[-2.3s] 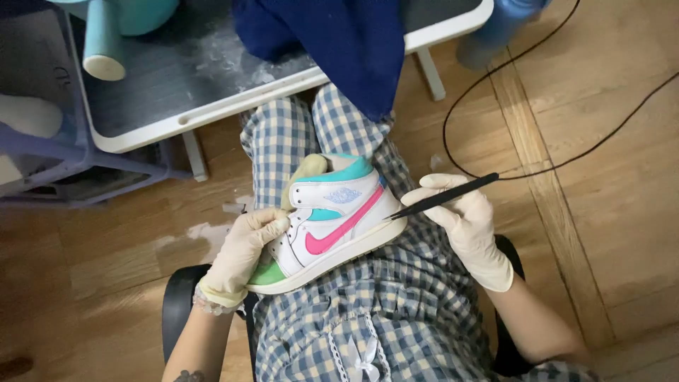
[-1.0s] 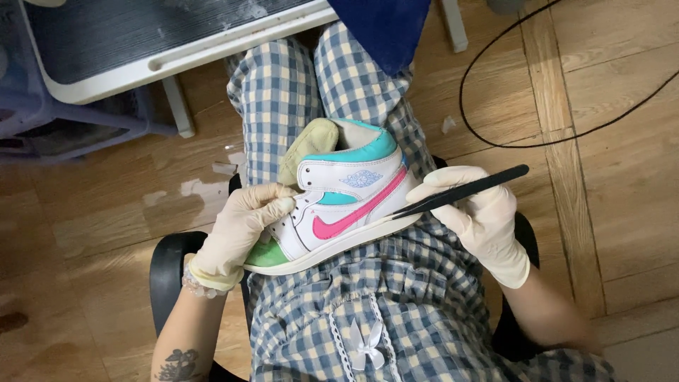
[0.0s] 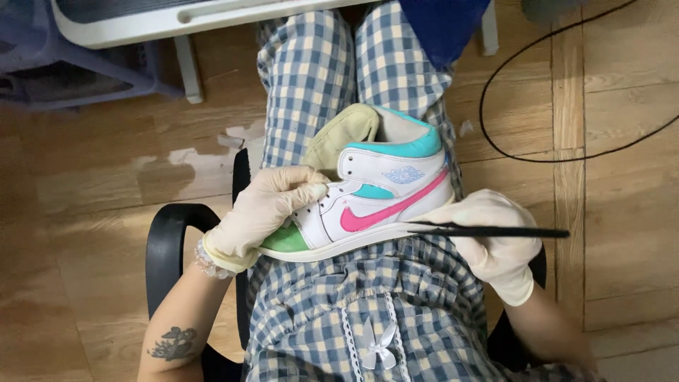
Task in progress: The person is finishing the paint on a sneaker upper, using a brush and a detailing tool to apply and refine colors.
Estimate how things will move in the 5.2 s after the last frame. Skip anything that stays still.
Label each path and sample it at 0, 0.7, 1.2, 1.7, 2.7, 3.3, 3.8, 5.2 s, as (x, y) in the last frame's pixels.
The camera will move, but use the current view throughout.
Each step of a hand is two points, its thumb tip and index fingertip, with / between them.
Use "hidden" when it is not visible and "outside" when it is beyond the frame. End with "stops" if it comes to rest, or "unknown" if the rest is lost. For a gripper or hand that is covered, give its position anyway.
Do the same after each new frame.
long black tweezers: (490, 231) (473, 254) (468, 265) (431, 281) (455, 260) (477, 255) (489, 258) (433, 268)
left hand: (333, 186)/(338, 185) (338, 187)/(348, 184) (337, 190)/(345, 186) (335, 195)/(344, 198) (338, 192)/(348, 190) (336, 193)/(343, 199) (335, 193)/(340, 199) (339, 196)/(347, 202)
right hand: (438, 226)/(440, 216) (429, 243)/(430, 242) (428, 253)/(427, 253) (404, 274)/(390, 260) (416, 248)/(417, 246) (440, 246)/(430, 239) (453, 248)/(441, 235) (403, 254)/(396, 254)

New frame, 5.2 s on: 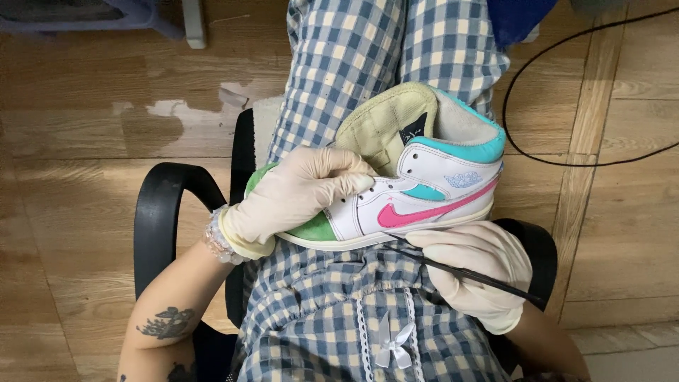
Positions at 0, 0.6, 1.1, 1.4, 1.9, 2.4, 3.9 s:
long black tweezers: (463, 272) (485, 267) (491, 252) (497, 255) (489, 252) (486, 249) (432, 269)
left hand: (369, 182)/(377, 189) (377, 208)/(377, 197) (380, 220)/(373, 182) (381, 217)/(380, 176) (386, 213)/(380, 177) (384, 215)/(380, 175) (383, 203)/(389, 186)
right hand: (430, 253)/(422, 252) (447, 259)/(436, 247) (453, 230)/(444, 239) (462, 248)/(444, 240) (454, 235)/(436, 234) (448, 232)/(435, 237) (408, 263)/(393, 250)

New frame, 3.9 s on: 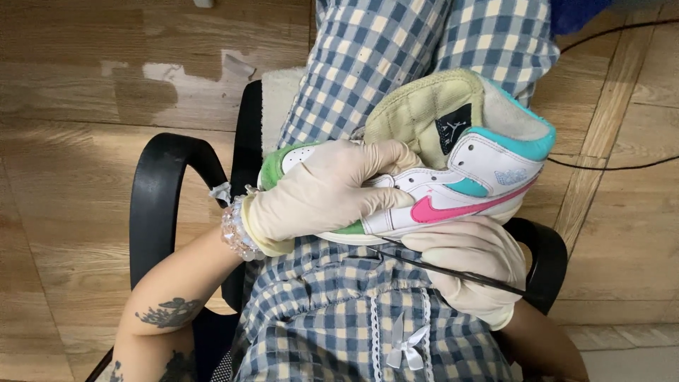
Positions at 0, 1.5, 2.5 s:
white high-top sneaker with pink swoosh: (421, 178) (417, 185) (431, 206)
long black tweezers: (454, 272) (504, 264) (243, 221)
left hand: (413, 200)/(419, 182) (404, 174)/(407, 184) (421, 181)/(407, 188)
right hand: (429, 264)/(412, 248) (467, 263)/(463, 244) (251, 241)/(250, 235)

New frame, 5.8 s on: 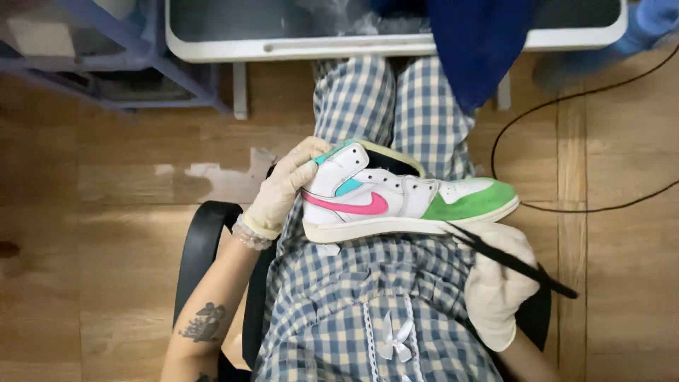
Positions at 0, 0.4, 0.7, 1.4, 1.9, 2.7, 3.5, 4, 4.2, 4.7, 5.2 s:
white high-top sneaker with pink swoosh: (401, 199) (393, 194) (387, 194) (385, 194) (383, 193) (383, 193) (387, 193) (390, 195) (391, 195) (393, 201) (395, 204)
long black tweezers: (511, 262) (435, 274) (419, 264) (424, 277) (413, 274) (420, 271) (446, 274) (465, 278) (467, 280) (502, 272) (548, 253)
left hand: (315, 162)/(331, 159) (307, 165)/(328, 165) (332, 220)/(325, 172) (349, 218)/(328, 183) (348, 215)/(328, 186) (346, 215)/(327, 185) (344, 217)/(327, 182) (345, 218)/(328, 181) (344, 219)/(329, 175) (346, 217)/(328, 180) (344, 216)/(324, 179)
right hand: (486, 242)/(487, 236) (418, 267)/(413, 253) (400, 262)/(396, 242) (397, 266)/(388, 247) (390, 262)/(378, 244) (396, 264)/(387, 240) (420, 259)/(431, 246) (439, 259)/(445, 249) (442, 259)/(448, 248) (475, 255)/(478, 247) (517, 239)/(516, 229)

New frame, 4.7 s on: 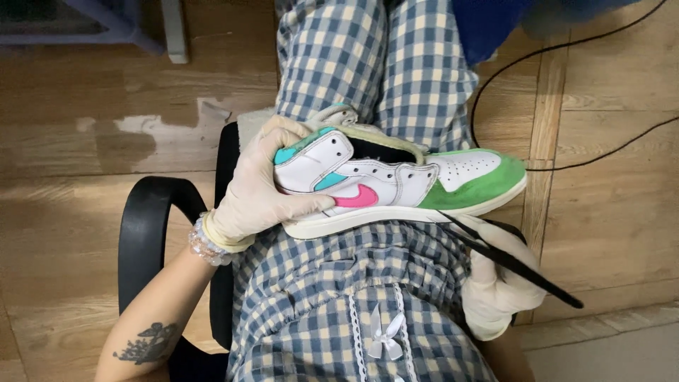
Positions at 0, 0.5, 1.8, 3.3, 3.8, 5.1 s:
white high-top sneaker with pink swoosh: (390, 183) (391, 185) (387, 181) (371, 183) (373, 181) (385, 177)
long black tweezers: (511, 263) (560, 241) (577, 226) (358, 249) (385, 238) (369, 244)
left hand: (333, 204)/(309, 156) (330, 201)/(303, 154) (329, 195)/(306, 141) (316, 192)/(303, 151) (317, 191)/(304, 153) (313, 173)/(301, 140)
right hand: (483, 246)/(482, 232) (529, 226)/(524, 212) (547, 203)/(531, 197) (329, 239)/(322, 224) (352, 230)/(351, 218) (359, 239)/(356, 235)

